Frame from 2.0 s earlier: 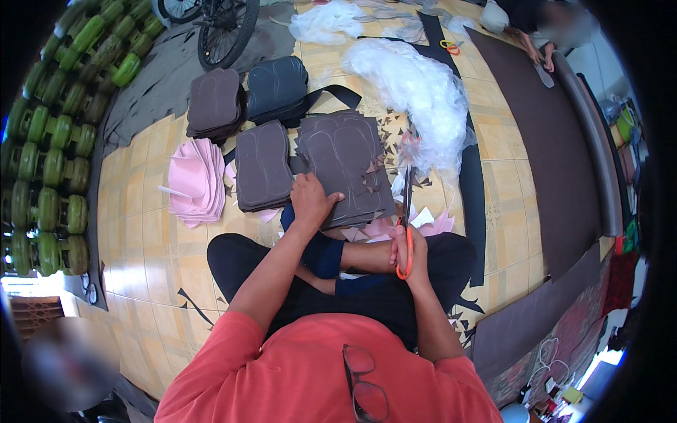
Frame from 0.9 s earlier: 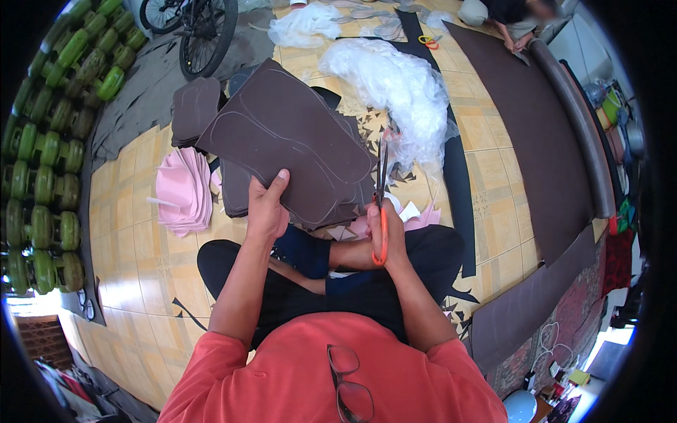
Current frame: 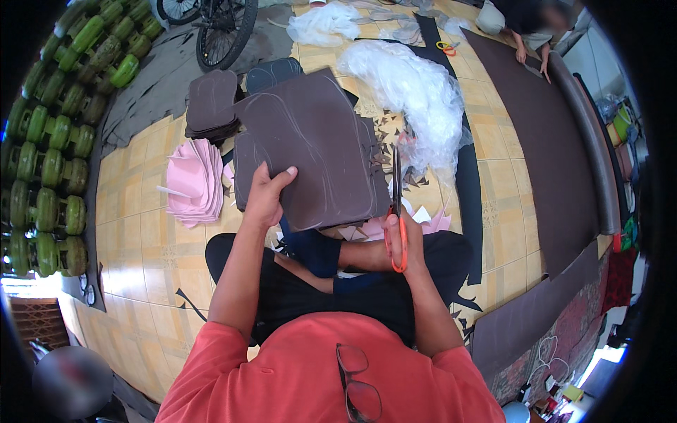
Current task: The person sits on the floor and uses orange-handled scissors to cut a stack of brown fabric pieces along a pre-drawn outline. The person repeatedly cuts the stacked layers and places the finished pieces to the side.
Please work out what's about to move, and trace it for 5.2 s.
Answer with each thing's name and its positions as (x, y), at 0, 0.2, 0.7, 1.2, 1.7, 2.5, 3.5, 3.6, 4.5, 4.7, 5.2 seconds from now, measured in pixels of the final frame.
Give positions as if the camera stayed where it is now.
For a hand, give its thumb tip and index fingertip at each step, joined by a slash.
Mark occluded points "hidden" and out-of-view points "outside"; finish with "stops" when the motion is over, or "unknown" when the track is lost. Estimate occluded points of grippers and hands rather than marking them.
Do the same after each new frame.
brown outlined fabric piece: (309, 148) (330, 184) (330, 208) (319, 223) (310, 172) (280, 153) (236, 153) (255, 169) stops
brown outlined fabric piece: (341, 132) (341, 132) (341, 132) (341, 132) (341, 132) (341, 132) (341, 132) (341, 132) (350, 153) (355, 133) (323, 131)
left hand: (294, 170)/(294, 154) (299, 194)/(305, 179) (296, 209)/(306, 195) (296, 215)/(308, 205) (325, 203)/(322, 186) (279, 174)/(278, 159) (238, 160)/(229, 151) (244, 178)/(222, 168) (327, 172)/(313, 163) (329, 151)/(316, 145) (310, 179)/(306, 159)
right hand: (392, 215)/(387, 222) (391, 210)/(390, 211) (386, 216)/(391, 217) (388, 213)/(389, 213) (372, 213)/(366, 215) (375, 218)/(385, 235) (398, 219)/(392, 233) (398, 218)/(391, 233) (400, 225)/(396, 236) (393, 224)/(390, 235) (380, 208)/(381, 213)

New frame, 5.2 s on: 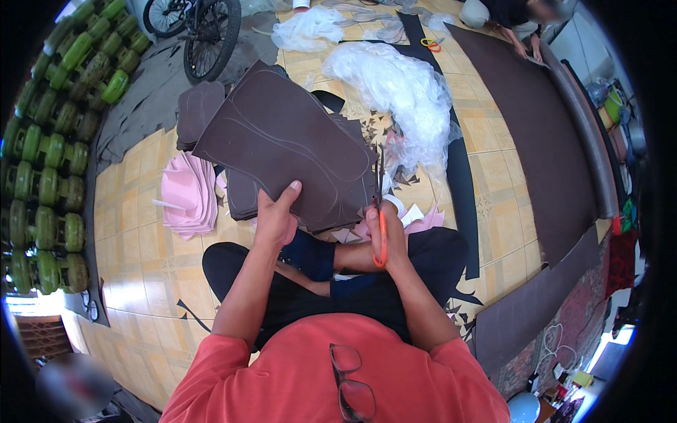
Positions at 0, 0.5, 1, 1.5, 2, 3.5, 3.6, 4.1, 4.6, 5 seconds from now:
orange-handled scissors: (379, 206) (375, 207) (390, 198) (390, 205) (402, 197) (382, 210) (384, 208) (389, 215) (386, 215) (382, 214)
brown outlined fabric piece: (286, 140) (279, 143) (318, 197) (305, 207) (304, 229) (256, 177) (254, 179) (238, 168) (248, 176) (248, 176)
brown outlined fabric piece: (321, 138) (321, 138) (321, 138) (321, 138) (321, 138) (321, 138) (321, 138) (321, 138) (321, 138) (335, 175)
left hand: (299, 185)/(294, 165) (286, 181)/(282, 162) (290, 216)/(295, 199) (270, 221)/(281, 204) (264, 197)/(287, 204) (271, 192)/(273, 181) (271, 193)/(272, 183) (238, 184)/(223, 175) (327, 206)/(302, 191) (327, 206)/(302, 192)
right hand: (370, 209)/(372, 214) (368, 214)/(369, 224) (381, 204)/(383, 202) (380, 215)/(395, 222) (382, 210)/(386, 210) (372, 218)/(378, 230) (376, 215)/(380, 229) (382, 220)/(383, 235) (377, 221)/(380, 236) (375, 219)/(375, 233)

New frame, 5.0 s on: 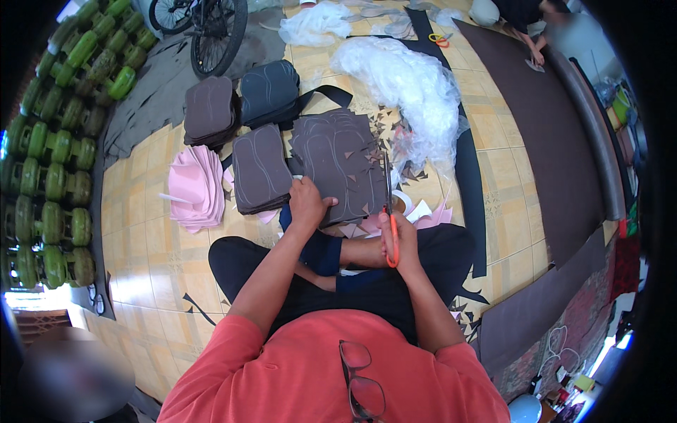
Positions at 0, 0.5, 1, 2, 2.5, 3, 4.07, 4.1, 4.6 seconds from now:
orange-handled scissors: (389, 209) (394, 208) (390, 204) (393, 198) (394, 199) (390, 206) (380, 208) (381, 208) (373, 210)
brown outlined fabric piece: (341, 168) (351, 161) (301, 126) (303, 169) (318, 205) (289, 214) (288, 173) (287, 174) (274, 155)
left hand: (334, 201)/(309, 186) (332, 173)/(317, 171) (302, 163)/(294, 142) (289, 189)/(293, 173) (293, 214)/(303, 199) (270, 213)/(282, 200) (300, 207)/(294, 186) (301, 208)/(294, 187) (268, 173)/(271, 164)
right hand: (382, 215)/(382, 229) (385, 214)/(385, 226) (380, 208)/(382, 217) (384, 203)/(385, 210) (381, 205)/(390, 203) (386, 216)/(386, 230) (368, 212)/(379, 212) (368, 213)/(379, 212) (367, 218)/(377, 232)

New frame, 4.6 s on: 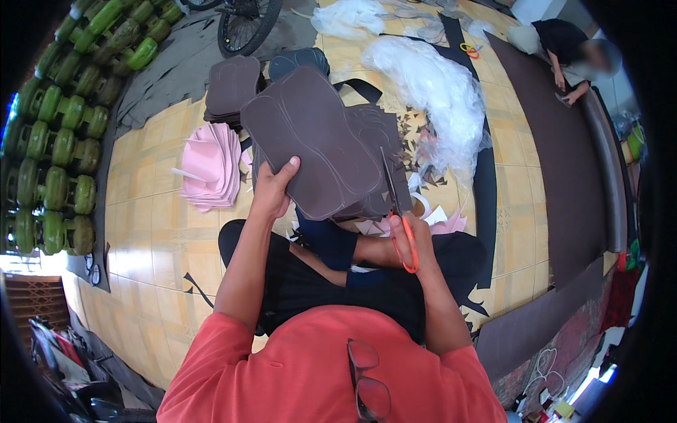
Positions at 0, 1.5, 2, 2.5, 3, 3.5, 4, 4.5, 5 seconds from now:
orange-handled scissors: (397, 210) (414, 214) (413, 217) (415, 218) (420, 215) (408, 209) (406, 210) (396, 223) (394, 222)
brown outlined fabric piece: (311, 142) (282, 152) stops
brown outlined fabric piece: (376, 148) (376, 148) (376, 148) (384, 166) (413, 123) (376, 121) (345, 130) (316, 133) (333, 145)
left hand: (297, 160)/(298, 150) (292, 198)/(274, 166) (351, 195)/(332, 182) (350, 187)/(328, 175) (365, 142)/(360, 131) (322, 158)/(316, 139) (313, 167)/(309, 147) (299, 153)/(299, 135) (312, 166)/(314, 149)
right hand: (391, 217)/(397, 233) (409, 220)/(404, 227) (406, 224)/(402, 225) (407, 224)/(405, 229) (412, 223)/(410, 228) (397, 216)/(399, 220) (394, 213)/(396, 215) (387, 232)/(389, 238) (383, 230)/(386, 240)

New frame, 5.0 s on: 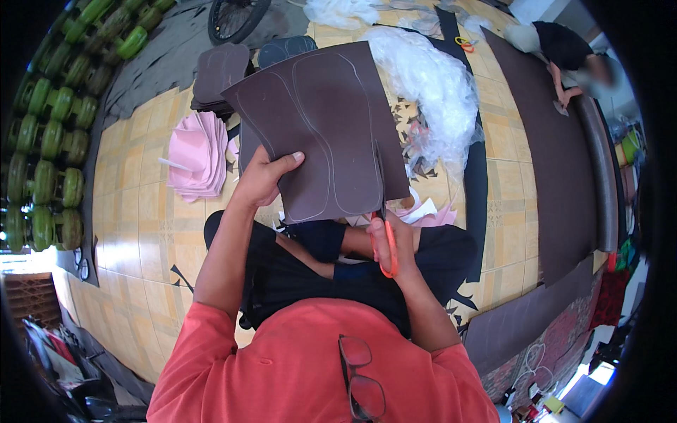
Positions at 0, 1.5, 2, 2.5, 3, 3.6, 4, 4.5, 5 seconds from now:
orange-handled scissors: (383, 214) (394, 197) (401, 197) (413, 183) (400, 195) (392, 198) (389, 202) (402, 191) (409, 193)
brown outlined fabric piece: (319, 130) (334, 187) (331, 194) (327, 205) (325, 157) (309, 139) (297, 114) (337, 182) (317, 179)
left hand: (299, 155)/(302, 137) (315, 200)/(316, 180) (303, 203)/(310, 183) (300, 203)/(308, 191) (340, 212)/(337, 182) (311, 187)/(311, 166) (283, 148)/(282, 132) (298, 192)/(303, 173) (282, 182)/(287, 162)
right hand: (372, 221)/(374, 232) (383, 202)/(388, 216) (390, 199)/(396, 215) (406, 193)/(402, 210) (374, 203)/(372, 207) (379, 202)/(387, 206) (383, 213)/(387, 227) (391, 195)/(396, 200) (406, 197)/(397, 215)

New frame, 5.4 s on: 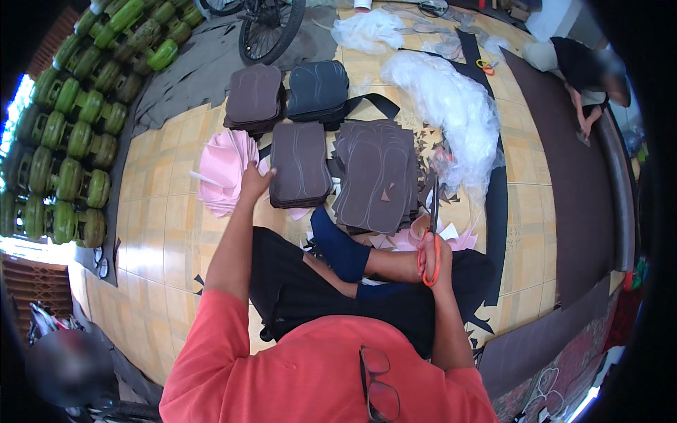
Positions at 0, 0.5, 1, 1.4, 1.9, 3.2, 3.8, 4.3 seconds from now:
orange-handled scissors: (434, 229) (432, 232) (431, 232) (430, 230) (423, 218) (434, 211) (452, 209) (428, 220)
brown outlined fabric piece: (378, 178) (378, 178) (381, 177) (380, 137) (349, 149) (371, 214) (361, 217) (339, 160)
left hand: (272, 170)/(260, 162) (365, 213)/(346, 197) (359, 202)/(346, 189) (362, 165)/(354, 157) (368, 193)/(363, 173) (337, 238)/(346, 209) (313, 194)/(336, 195) (335, 188)/(331, 170)
right hand: (429, 232)/(422, 249) (428, 237)/(419, 251) (426, 236)/(417, 249) (424, 237)/(417, 248) (412, 220)/(417, 228) (428, 214)/(428, 212) (429, 215)/(431, 216) (414, 224)/(408, 228)

